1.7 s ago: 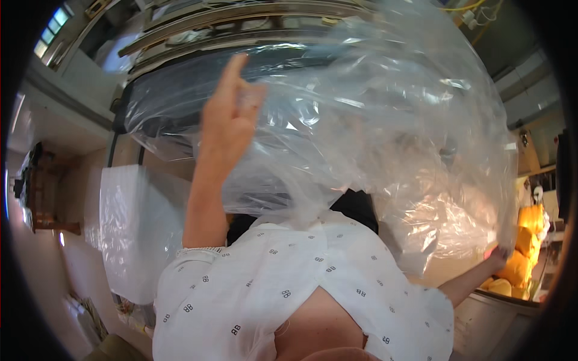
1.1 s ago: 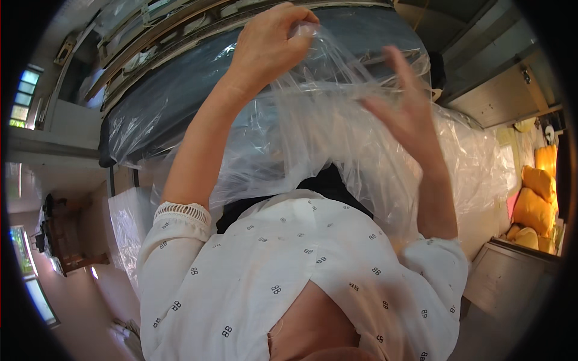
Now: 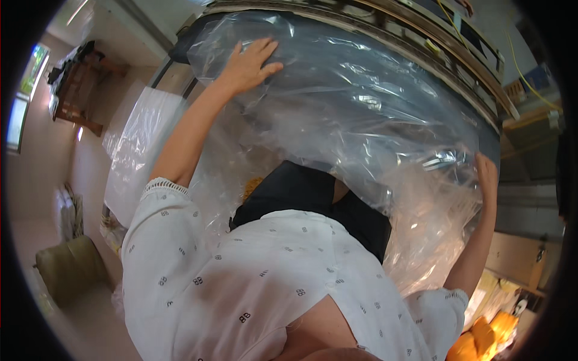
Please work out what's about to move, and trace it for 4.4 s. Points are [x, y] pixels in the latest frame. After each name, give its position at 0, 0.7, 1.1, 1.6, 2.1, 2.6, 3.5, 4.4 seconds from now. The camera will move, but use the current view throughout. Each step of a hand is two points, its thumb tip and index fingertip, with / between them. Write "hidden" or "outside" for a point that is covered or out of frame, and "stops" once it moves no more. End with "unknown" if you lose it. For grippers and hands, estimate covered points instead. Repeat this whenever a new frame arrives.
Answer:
large clear plastic sheet: [348, 126] [323, 111] [317, 106] [309, 109] [310, 118] [305, 104] [298, 98] [369, 128]
left hand: [281, 67]/[283, 44] [241, 29]/[233, 29] [223, 23]/[218, 23] [209, 34]/[206, 35] [214, 35]/[209, 35] [205, 25]/[202, 25] [200, 27]/[198, 24] [180, 28]/[179, 29]
right hand: [480, 155]/[478, 165] [486, 170]/[486, 169] [486, 188]/[486, 184] [469, 204]/[470, 204] [468, 234]/[467, 235] [486, 229]/[483, 230] [499, 210]/[496, 212] [492, 147]/[492, 148]

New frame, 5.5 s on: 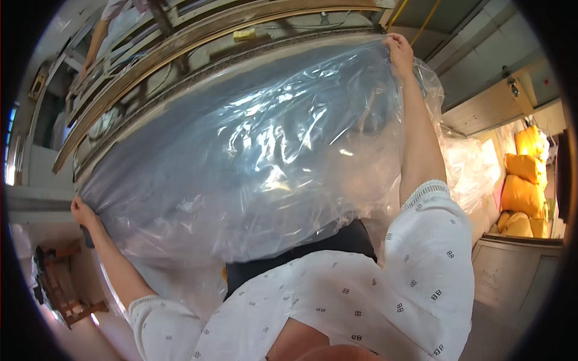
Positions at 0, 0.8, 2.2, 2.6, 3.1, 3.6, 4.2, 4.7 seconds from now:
large clear plastic sheet: [262, 158] [258, 146] [322, 199] [303, 222] [333, 234] [335, 201] [279, 185] [236, 200]
left hand: [76, 195]/[76, 195] [75, 174]/[78, 173] [316, 107]/[314, 100] [43, 291]/[42, 283] [77, 190]/[76, 186] [85, 201]/[82, 201] [79, 217]/[78, 221] [87, 181]/[89, 180]
right hand: [386, 35]/[386, 33] [378, 27]/[389, 30] [410, 115]/[415, 117] [380, 127]/[380, 120] [469, 231]/[470, 229] [516, 66]/[512, 56] [390, 57]/[398, 44] [388, 40]/[394, 32]

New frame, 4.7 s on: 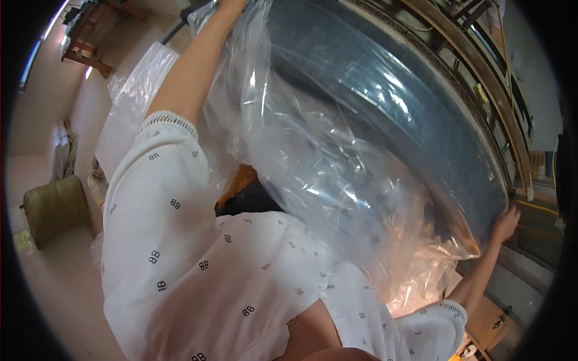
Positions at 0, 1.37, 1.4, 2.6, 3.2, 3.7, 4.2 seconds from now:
large clear plastic sheet: [343, 149] [340, 166] [338, 166] [375, 184] [342, 173] [389, 186] [377, 176]
left hand: outside outside outside outside outside outside [127, 17]/[129, 13]
right hand: [505, 204]/[512, 206] [421, 255]/[428, 261] [417, 257]/[426, 262] unknown

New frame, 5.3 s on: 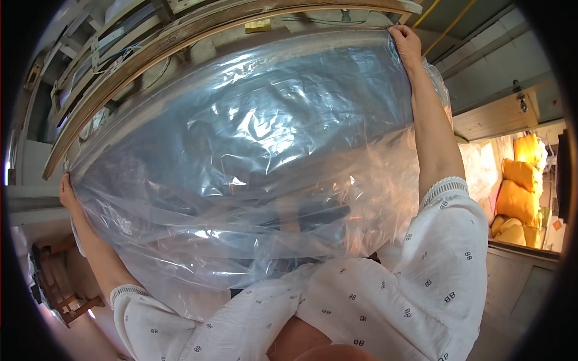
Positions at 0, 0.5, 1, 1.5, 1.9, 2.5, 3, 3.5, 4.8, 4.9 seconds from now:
large clear plastic sheet: [257, 162] [261, 161] [250, 153] [280, 182] [313, 177] [277, 220] [309, 228] [298, 181] [233, 224] [249, 222]
left hand: [65, 175]/[66, 174] [60, 186]/[62, 185] [60, 180]/[64, 182] [129, 112]/[123, 106] [341, 63]/[337, 68] [74, 310]/[73, 306] [89, 183]/[90, 184] [79, 222]/[81, 225] [86, 185]/[86, 185] [92, 182]/[91, 180]
right hand: [390, 30]/[391, 30] [397, 26]/[404, 32] [435, 36]/[427, 43] [428, 81]/[422, 87] [407, 62]/[408, 54] [374, 135]/[376, 129] [496, 167]/[498, 164] [412, 87]/[420, 64] [363, 207]/[354, 198] [418, 175]/[407, 163]

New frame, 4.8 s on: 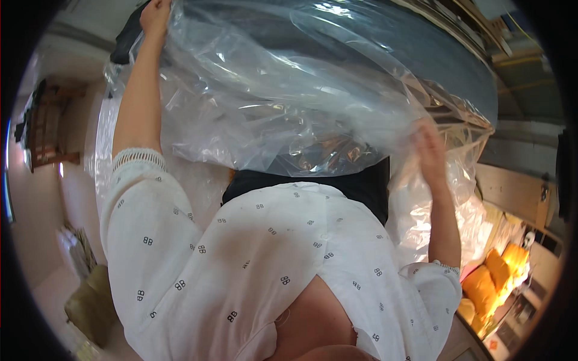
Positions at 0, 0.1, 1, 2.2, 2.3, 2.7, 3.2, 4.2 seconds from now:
large clear plastic sheet: [294, 99] [317, 100] [364, 100] [354, 96] [344, 95] [329, 101] [315, 107] [334, 69]
left hand: outside outside [162, 12]/[161, 14] [161, 14]/[161, 17] [158, 13]/[158, 16] [128, 15]/[132, 14] [85, 75]/[87, 71] outside
right hand: [421, 142]/[418, 132] [474, 139]/[470, 127] [537, 144]/[528, 128] [515, 162]/[509, 171] [478, 160]/[476, 169] [447, 87]/[452, 79] [438, 60]/[442, 54] [472, 45]/[472, 47]

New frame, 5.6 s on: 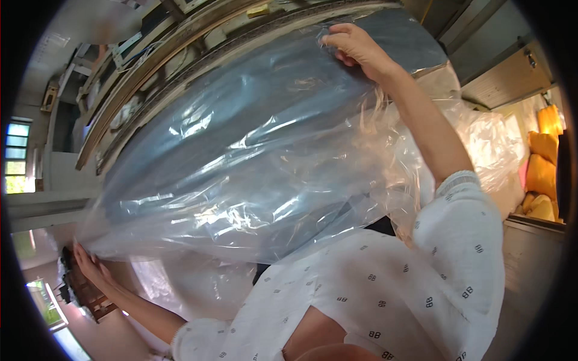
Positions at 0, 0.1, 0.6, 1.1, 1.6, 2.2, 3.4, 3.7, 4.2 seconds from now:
large clear plastic sheet: [257, 158] [254, 172] [289, 198] [331, 170] [327, 128] [271, 165] [271, 159] [346, 190] [316, 141]
left hand: [78, 247]/[77, 242] [86, 279]/[85, 273] [148, 180]/[146, 169] [329, 65]/[331, 54] [127, 141]/[133, 137] [95, 202]/[96, 202] [98, 176]/[98, 178] [106, 162]/[105, 163] [99, 219]/[100, 220]
right hand: [329, 35]/[334, 31] [315, 56]/[317, 49] [326, 93]/[320, 76] [358, 93]/[338, 72] [400, 42]/[407, 32] [404, 15]/[396, 23] [396, 176]/[403, 138] [527, 150]/[526, 139] [429, 41]/[436, 29]

